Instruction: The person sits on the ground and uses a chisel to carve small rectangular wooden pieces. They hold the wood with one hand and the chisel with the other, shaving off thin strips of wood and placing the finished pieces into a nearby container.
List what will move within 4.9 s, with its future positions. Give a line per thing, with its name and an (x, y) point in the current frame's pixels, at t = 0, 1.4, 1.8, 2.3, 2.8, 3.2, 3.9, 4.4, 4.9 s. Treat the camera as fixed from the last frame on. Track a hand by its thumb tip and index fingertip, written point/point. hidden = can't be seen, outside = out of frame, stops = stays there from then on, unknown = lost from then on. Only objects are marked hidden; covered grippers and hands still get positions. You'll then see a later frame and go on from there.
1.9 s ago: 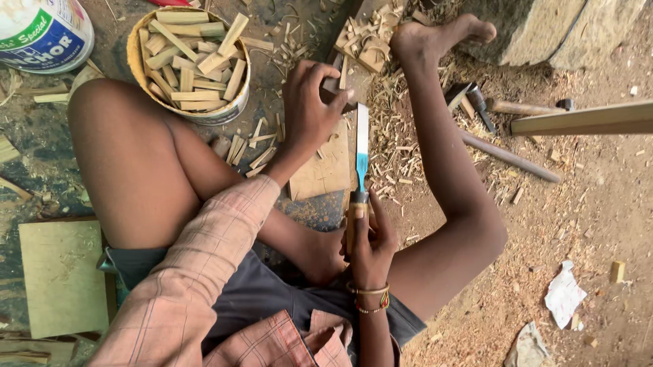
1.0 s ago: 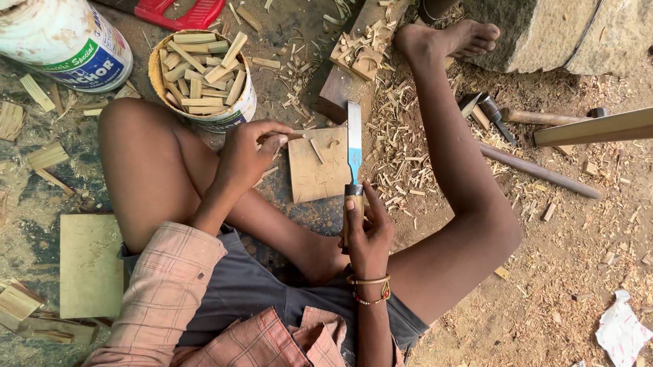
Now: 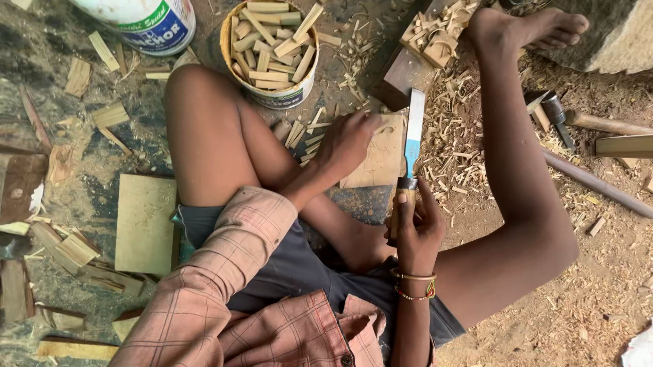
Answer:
chisel with blue blade and wooden handle: (410, 166) (417, 167) (414, 167) (414, 166) (410, 165) (408, 165) (416, 169) (406, 158) (401, 150)
thin wooden peg: (380, 123) (417, 80) (418, 87) (421, 79) (420, 77) (416, 76) (418, 80) (414, 79) (419, 74)
left hand: (365, 132)/(378, 123) (398, 98)/(407, 87) (402, 98)/(411, 92) (403, 93)/(406, 85) (400, 94)/(403, 90) (403, 96)/(400, 94) (403, 96)/(403, 85) (400, 96)/(402, 72) (402, 95)/(397, 82)
right hand: (400, 196)/(418, 176) (394, 202)/(424, 186) (390, 202)/(418, 182) (391, 199)/(420, 181) (388, 197)/(418, 180) (387, 197)/(417, 179) (394, 205)/(428, 182) (391, 199)/(419, 171) (384, 184)/(408, 159)

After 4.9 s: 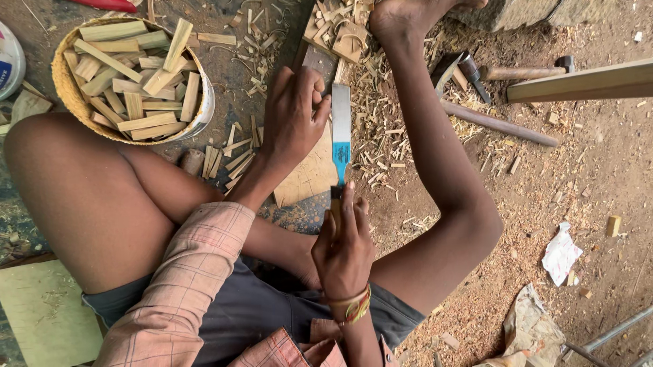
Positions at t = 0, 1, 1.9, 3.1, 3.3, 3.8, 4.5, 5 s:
chisel with blue blade and wooden handle: (341, 170) (346, 169) (363, 155) (343, 171) (350, 167) (349, 166) (345, 166) (350, 167)
thin wooden peg: (340, 73) (330, 76) (335, 75) (333, 71) (321, 69) (312, 64) (336, 75) (335, 82)
right hand: (333, 211)/(351, 179) (345, 218)/(364, 175) (348, 202)/(372, 169) (338, 211)/(356, 180) (342, 209)/(361, 179) (343, 208)/(361, 177) (337, 207)/(357, 176) (345, 204)/(366, 176)

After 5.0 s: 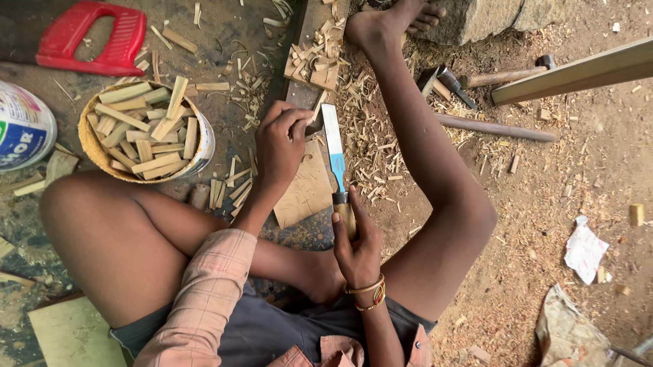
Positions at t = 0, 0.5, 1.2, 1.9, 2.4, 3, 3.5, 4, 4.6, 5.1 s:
chisel with blue blade and wooden handle: (340, 179) (334, 192) (328, 184) (332, 184) (335, 189) (325, 177) (343, 189) (336, 190) (334, 189) (325, 172)
thin wooden peg: (318, 105) (320, 104) (323, 99) (320, 97) (317, 102) (318, 94) (313, 102) (315, 102) (316, 97) (315, 91)
right hand: (338, 214)/(355, 187) (332, 234)/(350, 204) (322, 217)/(341, 189) (337, 217)/(352, 193) (336, 228)/(351, 198) (324, 211)/(337, 185) (338, 225)/(354, 196) (334, 227)/(349, 199) (333, 221)/(347, 194) (322, 204)/(338, 177)

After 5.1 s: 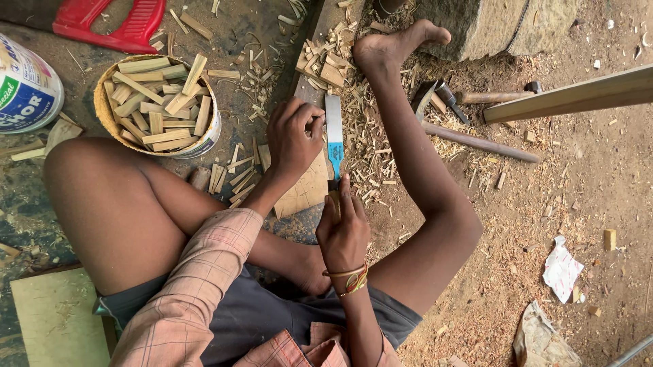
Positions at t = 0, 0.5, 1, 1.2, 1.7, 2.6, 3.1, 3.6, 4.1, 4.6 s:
chisel with blue blade and wooden handle: (336, 167) (346, 174) (339, 173) (341, 177) (333, 179) (329, 158) (337, 178) (335, 173) (332, 172) (330, 152)
thin wooden peg: (330, 92) (327, 97) (328, 93) (326, 95) (324, 96) (322, 88) (326, 93) (324, 90) (320, 90) (317, 77)
left hand: (319, 118)/(317, 117) (319, 120)/(323, 104) (319, 117)/(318, 109) (316, 116)/(315, 112) stops
right hand: (331, 197)/(347, 172) (342, 205)/(355, 180) (337, 206)/(352, 181) (342, 206)/(356, 183) (333, 209)/(346, 184) (330, 191)/(346, 168) (334, 218)/(353, 188) (333, 213)/(352, 186) (329, 207)/(348, 179) (329, 183)/(347, 160)

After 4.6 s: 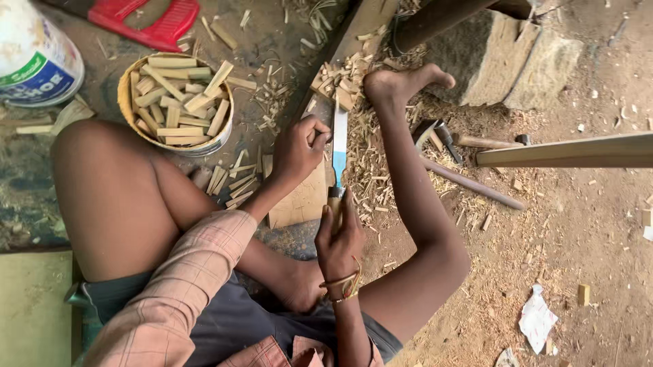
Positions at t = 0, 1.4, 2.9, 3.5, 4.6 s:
chisel with blue blade and wooden handle: (338, 175) (348, 205) (329, 179) (342, 209) (333, 200)
thin wooden peg: (336, 105) (333, 119) (332, 107) (332, 117) (327, 116)
left hand: (328, 135)/(324, 134) (326, 138)/(329, 122) (322, 132)/(306, 138) (323, 135)/(330, 118) (317, 131)/(316, 128)
right hand: (332, 205)/(352, 186) (338, 239)/(354, 220) (319, 204)/(340, 186) (335, 239)/(355, 218) (328, 229)/(345, 207)

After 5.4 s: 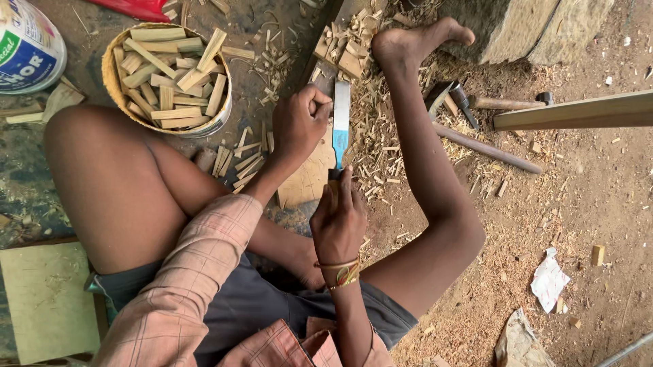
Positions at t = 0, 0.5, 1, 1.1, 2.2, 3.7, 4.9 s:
chisel with blue blade and wooden handle: (339, 156) (357, 176) (349, 177) (343, 175) (340, 172) (357, 189) (354, 188)
thin wooden peg: (339, 79) (335, 91) (333, 88) (334, 84) (334, 83) (317, 139) hidden
left hand: (327, 105)/(323, 106) (331, 110)/(333, 96) (323, 107)/(322, 100) (323, 104)/(320, 101) (323, 107)/(322, 106) (299, 154)/(296, 145) (203, 80)/(194, 70)
right hand: (330, 189)/(350, 164) (350, 210)/(366, 185) (346, 208)/(362, 184) (342, 209)/(358, 184) (335, 202)/(352, 178) (356, 223)/(364, 198) (352, 221)/(362, 195)

